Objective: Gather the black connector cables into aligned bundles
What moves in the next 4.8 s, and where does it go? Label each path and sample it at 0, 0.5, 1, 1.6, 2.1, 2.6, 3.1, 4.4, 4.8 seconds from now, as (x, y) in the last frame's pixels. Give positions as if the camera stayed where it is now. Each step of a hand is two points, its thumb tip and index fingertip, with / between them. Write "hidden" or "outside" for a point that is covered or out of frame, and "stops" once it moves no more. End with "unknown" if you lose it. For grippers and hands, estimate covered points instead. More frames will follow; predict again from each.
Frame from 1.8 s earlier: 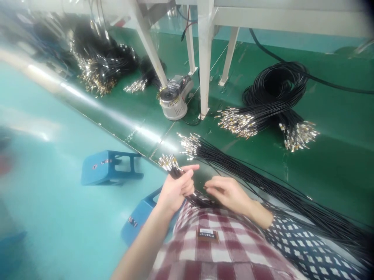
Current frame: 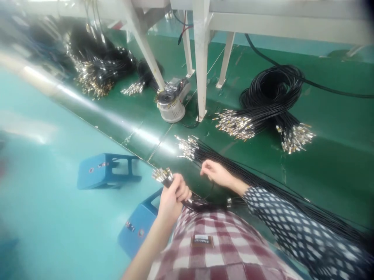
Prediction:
bundle of black connector cables: (182, 198) (192, 193) (186, 190) (184, 190) (189, 191) (181, 195) (184, 193) (193, 178) (189, 183)
left hand: (180, 173)/(184, 180) (201, 172)/(202, 171) (195, 168)/(198, 168) (183, 170)/(183, 186) (196, 171)/(197, 169) (179, 170)/(180, 186) (184, 169)/(187, 177) (196, 157)/(198, 162) (188, 161)/(190, 172)
right hand: (201, 170)/(202, 172) (206, 182)/(208, 185) (212, 186)/(212, 188) (206, 169)/(208, 171) (204, 183)/(205, 186) (210, 159)/(210, 159) (214, 159)/(213, 161) (225, 191)/(225, 196) (216, 150)/(216, 152)

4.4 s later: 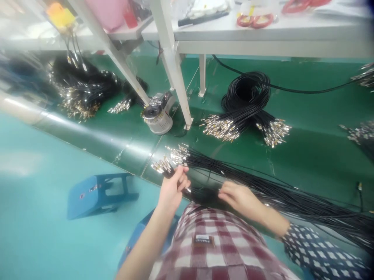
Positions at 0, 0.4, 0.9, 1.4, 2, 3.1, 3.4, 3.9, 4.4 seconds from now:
bundle of black connector cables: (183, 187) (180, 192) (185, 190) (195, 186) (181, 196) (193, 188) (191, 188) (189, 188) (185, 188)
left hand: (184, 166)/(187, 170) (177, 171)/(181, 181) (189, 170)/(187, 168) (204, 169)/(205, 166) (184, 180)/(190, 183) (203, 175)/(201, 172) (198, 173)/(198, 168) (196, 170)/(192, 171) (190, 169)/(190, 169)
right hand: (219, 194)/(220, 199) (207, 156)/(208, 157) (215, 165)/(216, 169) (220, 195)/(220, 199) (204, 159)/(205, 159) (218, 190)/(218, 196) (218, 192)/(219, 199) (221, 200)/(225, 209) (208, 189)/(209, 199)

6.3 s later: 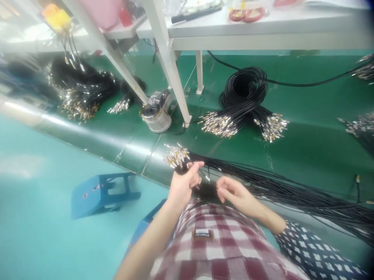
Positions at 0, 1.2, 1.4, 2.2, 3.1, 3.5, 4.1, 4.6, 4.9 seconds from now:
bundle of black connector cables: (191, 180) (184, 180) (190, 179) (186, 183) (179, 184) (184, 183) (191, 173) (191, 167) (194, 168)
left hand: (199, 163)/(201, 164) (188, 163)/(188, 162) (200, 164)/(199, 162) (188, 163)/(191, 164) (176, 166)/(179, 178) (181, 163)/(182, 175) (195, 159)/(197, 151) (189, 146)/(191, 145) (202, 152)/(202, 152)
right hand: (218, 188)/(219, 192) (216, 175)/(219, 178) (218, 181)/(221, 185) (212, 185)/(213, 192) (203, 158)/(202, 157) (210, 152)/(210, 155) (218, 161)/(218, 166) (229, 175)/(227, 179) (224, 177)/(223, 184)

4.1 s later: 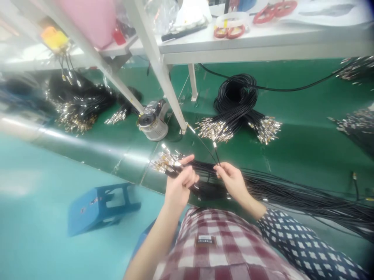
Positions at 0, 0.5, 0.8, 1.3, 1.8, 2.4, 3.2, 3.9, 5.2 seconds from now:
bundle of black connector cables: (188, 182) (188, 175) (191, 176) (191, 177) (190, 177) (192, 176) (193, 175) (193, 177) (192, 181)
left hand: (191, 167)/(193, 159) (185, 155)/(186, 153) (198, 160)/(198, 160) (191, 159)/(196, 162) (193, 162)/(198, 160) (202, 164)/(203, 161) (198, 163)/(192, 162) (196, 164)/(190, 165) (198, 167)/(198, 166)
right hand: (215, 167)/(216, 173) (226, 181)/(225, 185) (222, 183)/(221, 190) (226, 188)/(222, 193) (218, 177)/(219, 187) (217, 181)/(222, 193) (194, 178)/(198, 178) (206, 184)/(205, 173) (203, 176)/(207, 190)

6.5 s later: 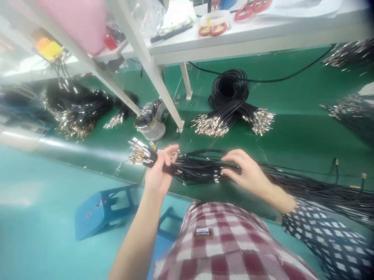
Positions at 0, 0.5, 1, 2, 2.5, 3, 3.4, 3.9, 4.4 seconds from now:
bundle of black connector cables: (176, 167) (180, 167) (166, 189) (174, 190) (179, 183) (173, 182) (173, 185) (163, 190) (171, 184)
left hand: (164, 149)/(169, 166) (175, 154)/(182, 154) (143, 174)/(150, 201) (167, 164)/(171, 168) (182, 157)/(186, 157) (169, 156)/(175, 158) (168, 160)/(175, 160) (156, 170)/(162, 188) (167, 160)/(171, 157)
right hand: (221, 173)/(221, 166) (186, 185)/(186, 186) (215, 178)/(220, 182) (207, 149)/(205, 153) (200, 173)/(201, 177) (201, 183)/(204, 189) (187, 180)/(189, 189) (190, 165)/(193, 166) (207, 180)/(210, 183)

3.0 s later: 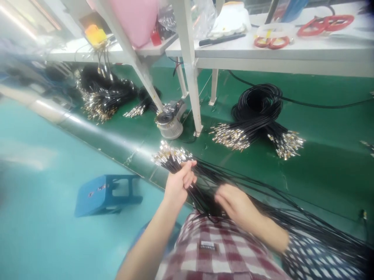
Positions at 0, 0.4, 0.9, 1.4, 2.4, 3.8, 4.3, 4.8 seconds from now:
bundle of black connector cables: (192, 189) (191, 192) (180, 195) (188, 190) (185, 197) (193, 190) (195, 191) (192, 191)
left hand: (192, 161)/(197, 164) (191, 164)/(196, 166) (175, 172)/(177, 191) (189, 164)/(191, 161) (187, 171)/(192, 174) (199, 165)/(201, 160) (200, 166)/(201, 166) (191, 164)/(195, 166)
right hand: (218, 196)/(218, 203) (204, 190)/(204, 199) (202, 171)/(205, 172) (223, 194)/(225, 198) (202, 190)/(204, 192) (222, 192)/(225, 197) (200, 176)/(201, 180) (209, 195)/(207, 196)

